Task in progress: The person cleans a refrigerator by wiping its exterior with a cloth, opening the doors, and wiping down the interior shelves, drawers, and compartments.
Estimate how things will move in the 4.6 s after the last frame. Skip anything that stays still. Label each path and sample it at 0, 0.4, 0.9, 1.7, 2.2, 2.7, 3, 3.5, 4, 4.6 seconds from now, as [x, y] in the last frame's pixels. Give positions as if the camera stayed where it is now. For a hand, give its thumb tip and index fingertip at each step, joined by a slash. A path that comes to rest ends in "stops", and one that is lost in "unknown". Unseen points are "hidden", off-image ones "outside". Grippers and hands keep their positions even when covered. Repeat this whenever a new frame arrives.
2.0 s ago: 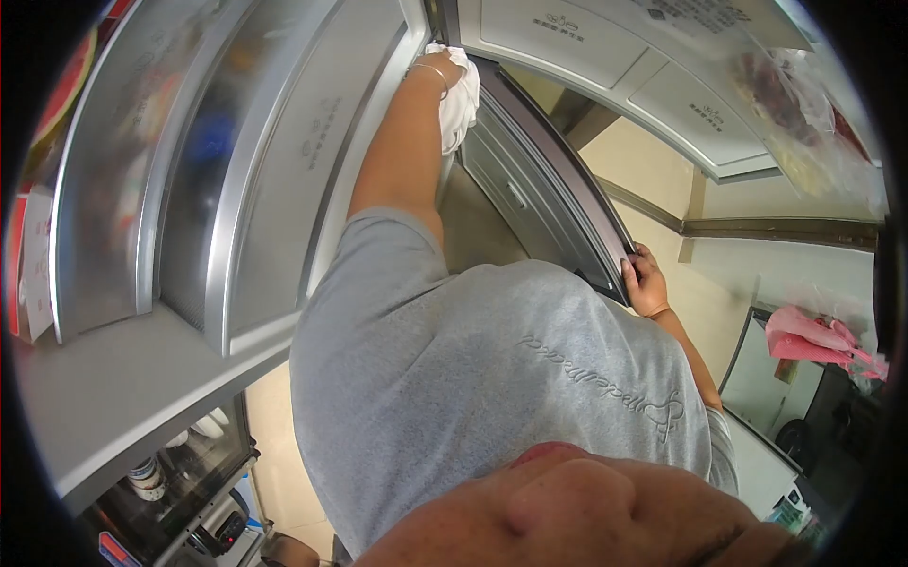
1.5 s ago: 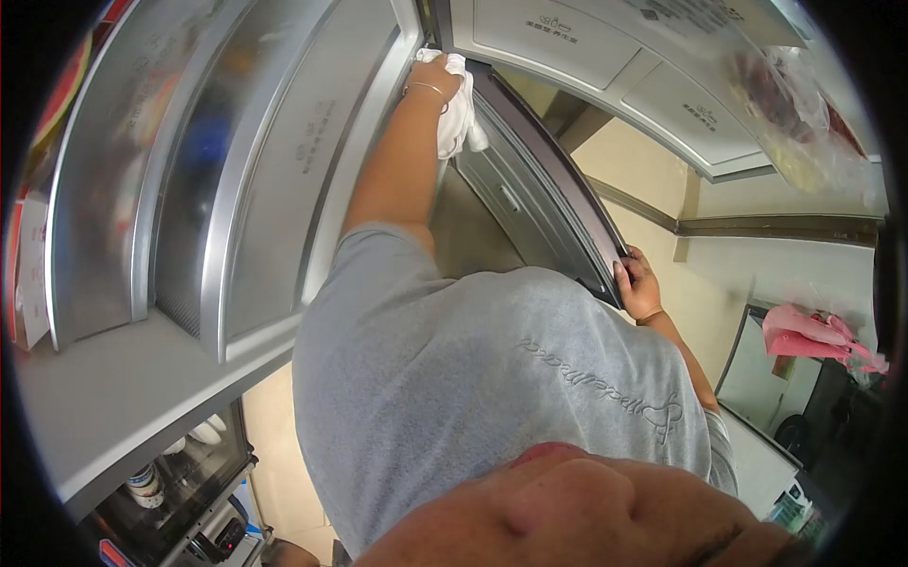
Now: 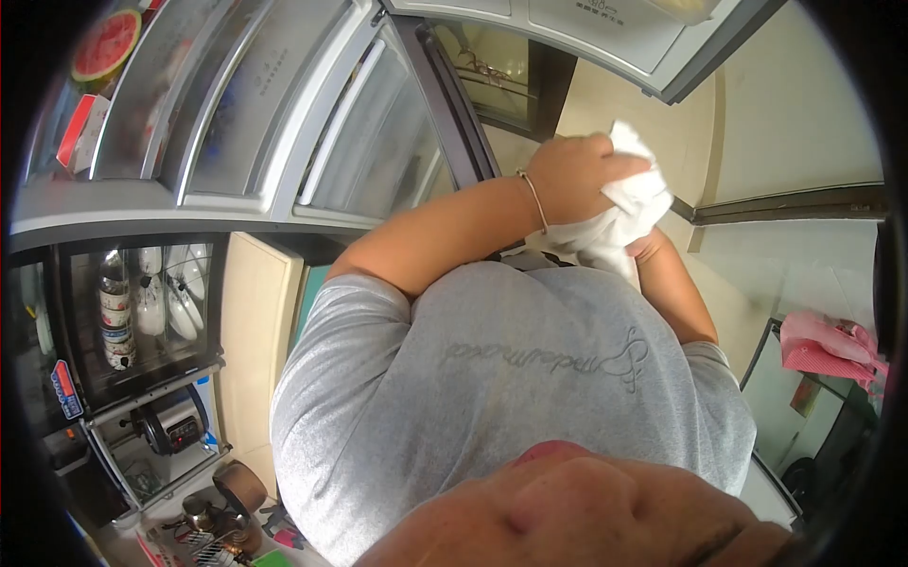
white cloth: [624, 206] [590, 175] [470, 79] [417, 64] [440, 125] [465, 204] [466, 210] [458, 123] [486, 191] [446, 100]
freezer door with dark trim: [457, 120] [457, 120] [391, 123] [375, 102] [398, 102] [421, 129] [428, 141] [444, 153] [428, 126] [415, 122]
left hand: [613, 199]/[639, 177] [523, 156]/[535, 118] [425, 153]/[390, 126] [421, 153]/[388, 127] [434, 151]/[399, 125] [429, 139]/[403, 125] [430, 140]/[405, 128] [441, 136]/[417, 125] [425, 138]/[404, 123] [417, 139]/[396, 127]
right hand: [617, 184]/[602, 152] [595, 136]/[577, 134] [460, 83]/[458, 74] [429, 67]/[432, 63] [466, 140]/[462, 136] [489, 236]/[487, 235] [498, 242]/[496, 241] [460, 136]/[465, 127] [462, 215]/[452, 204] [432, 102]/[436, 115]

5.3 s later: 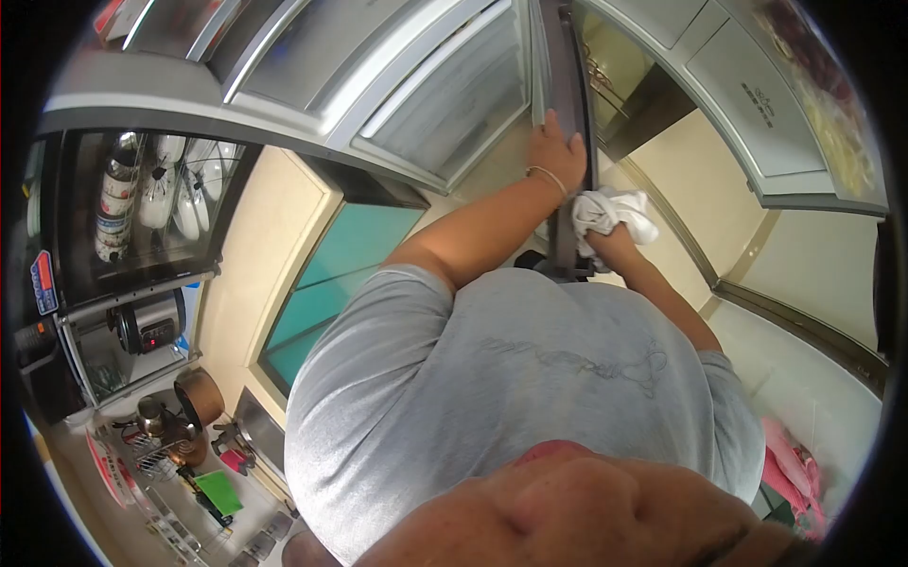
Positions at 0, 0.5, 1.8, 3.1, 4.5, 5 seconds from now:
white cloth: [610, 215] [707, 265] [751, 224] [751, 219] [488, 82] [369, 76]
freezer door with dark trim: [565, 128] [605, 140] [615, 127] [618, 120] [625, 104] [625, 104]
freezer drawer with colorful packets: [433, 82] [433, 82] [447, 76] [451, 69] [415, 20] [415, 20]
left hand: [577, 139]/[549, 112] [518, 159]/[502, 151] [421, 98]/[425, 98] [449, 82]/[447, 78] [293, 119]/[288, 110] [341, 132]/[335, 108]
right hand: [585, 232]/[592, 222] [690, 264]/[706, 269] [736, 226]/[757, 227] [737, 223]/[761, 227] [475, 97]/[480, 70] [374, 91]/[366, 84]

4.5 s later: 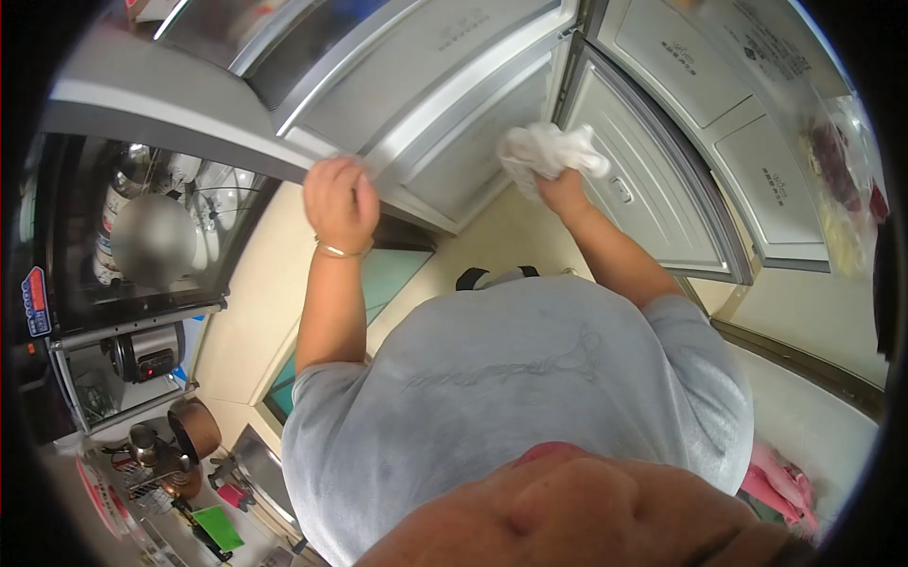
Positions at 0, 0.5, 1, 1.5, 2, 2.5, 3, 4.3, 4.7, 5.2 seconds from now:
white cloth: [548, 152] [427, 126] [502, 70] [516, 65] [556, 51] [503, 100] [511, 93] [545, 98] [503, 127] [441, 188]
left hand: [366, 173]/[363, 163] [400, 187]/[397, 161] [416, 151]/[417, 120] [425, 146]/[434, 109] [425, 147]/[435, 109] [425, 144]/[436, 108] [426, 140]/[436, 109] [425, 142]/[436, 108] stops
right hand: [533, 165]/[541, 137] [433, 145]/[423, 135] [510, 87]/[500, 65] [494, 78]/[499, 58] [575, 24]/[564, 25] [533, 60]/[520, 62] [508, 80]/[492, 77] [534, 75]/[540, 81] [506, 103]/[492, 105] [421, 182]/[416, 184]

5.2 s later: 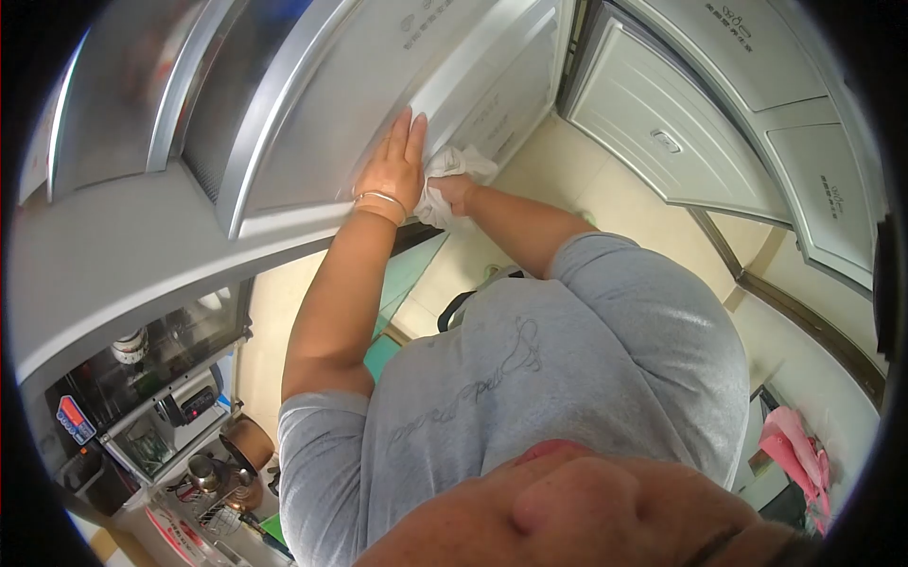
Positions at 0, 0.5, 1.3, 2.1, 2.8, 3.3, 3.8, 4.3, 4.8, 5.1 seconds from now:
white cloth: [448, 181] [490, 130] [477, 146] [490, 113] [447, 169] [496, 120] [528, 93] [451, 182] [536, 91] [538, 86]
right hand: [424, 180]/[419, 181] [493, 90]/[489, 94] [460, 138]/[463, 136] [466, 116]/[478, 113] [416, 178]/[413, 167] [504, 120]/[505, 114] [509, 122]/[505, 106] [455, 154]/[446, 157] [520, 81]/[525, 76] [531, 72]/[529, 73]

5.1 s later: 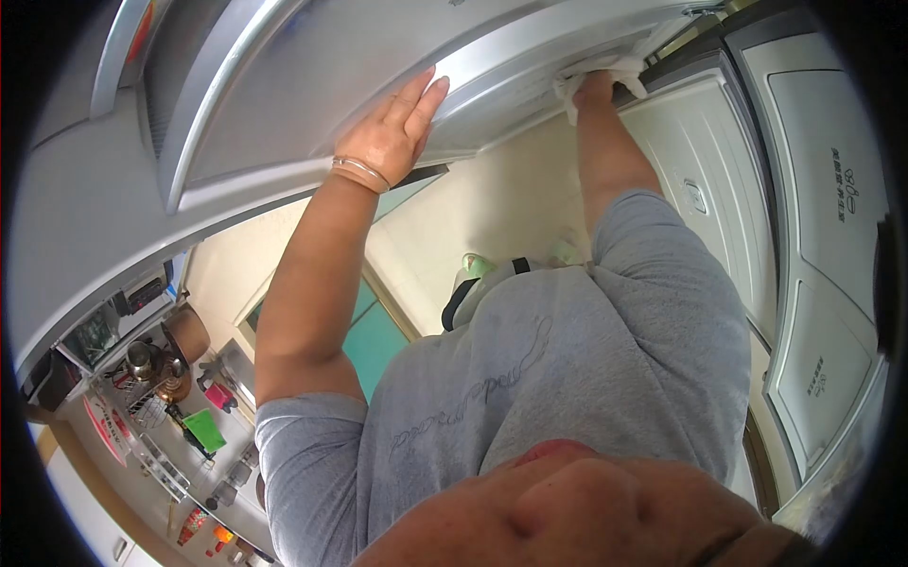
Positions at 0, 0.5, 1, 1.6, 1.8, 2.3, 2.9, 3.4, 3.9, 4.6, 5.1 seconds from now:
white cloth: [596, 79] [479, 130] [457, 150] [424, 173] [429, 168] [453, 157] [460, 160] [521, 115] [548, 141] [561, 163] [557, 167]
freezer drawer with bagged food and blue package: [525, 113] [525, 113] [525, 113] [525, 113] [525, 113] [525, 113] [525, 113] [511, 131] [538, 133] [538, 144] [531, 140]
left hand: [424, 124]/[443, 85] [424, 125]/[442, 85] [422, 126]/[442, 85] [422, 130]/[442, 88] [416, 131]/[437, 88] [420, 131]/[433, 92] [428, 130]/[432, 97] [448, 110]/[428, 96] [452, 106]/[432, 93] [443, 105]/[425, 97] [451, 109]/[424, 108]
right hand: [595, 63]/[592, 61] [484, 108]/[472, 106] [435, 140]/[429, 140] [401, 196]/[398, 184] [418, 163]/[419, 159] [416, 167]/[425, 164] [422, 166]/[428, 167] [518, 109]/[520, 100] [549, 128]/[542, 121] [565, 155]/[556, 147] [567, 156]/[555, 144]

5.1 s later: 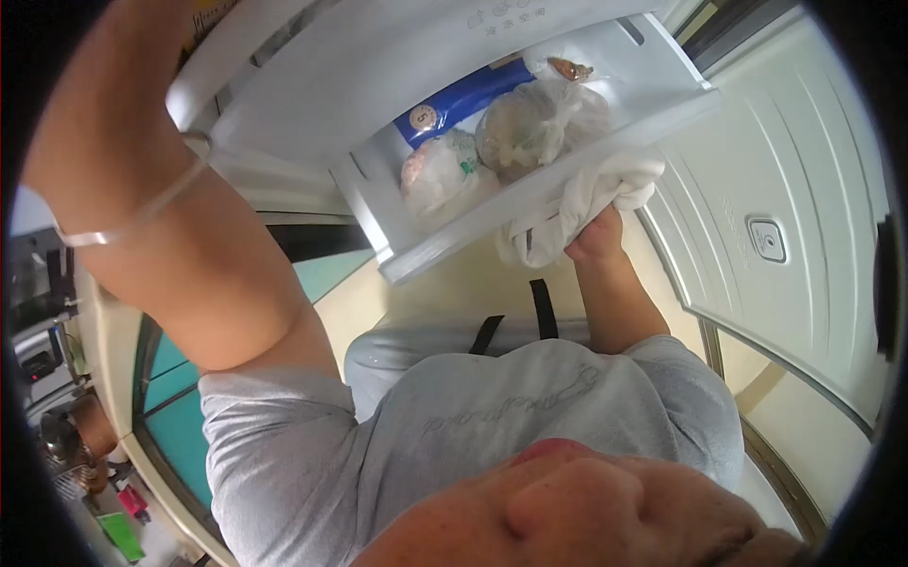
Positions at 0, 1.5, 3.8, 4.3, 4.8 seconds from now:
white cloth: [575, 206] [633, 171] hidden hidden hidden
right hand: [593, 181]/[567, 160] [654, 151]/[641, 129] unknown

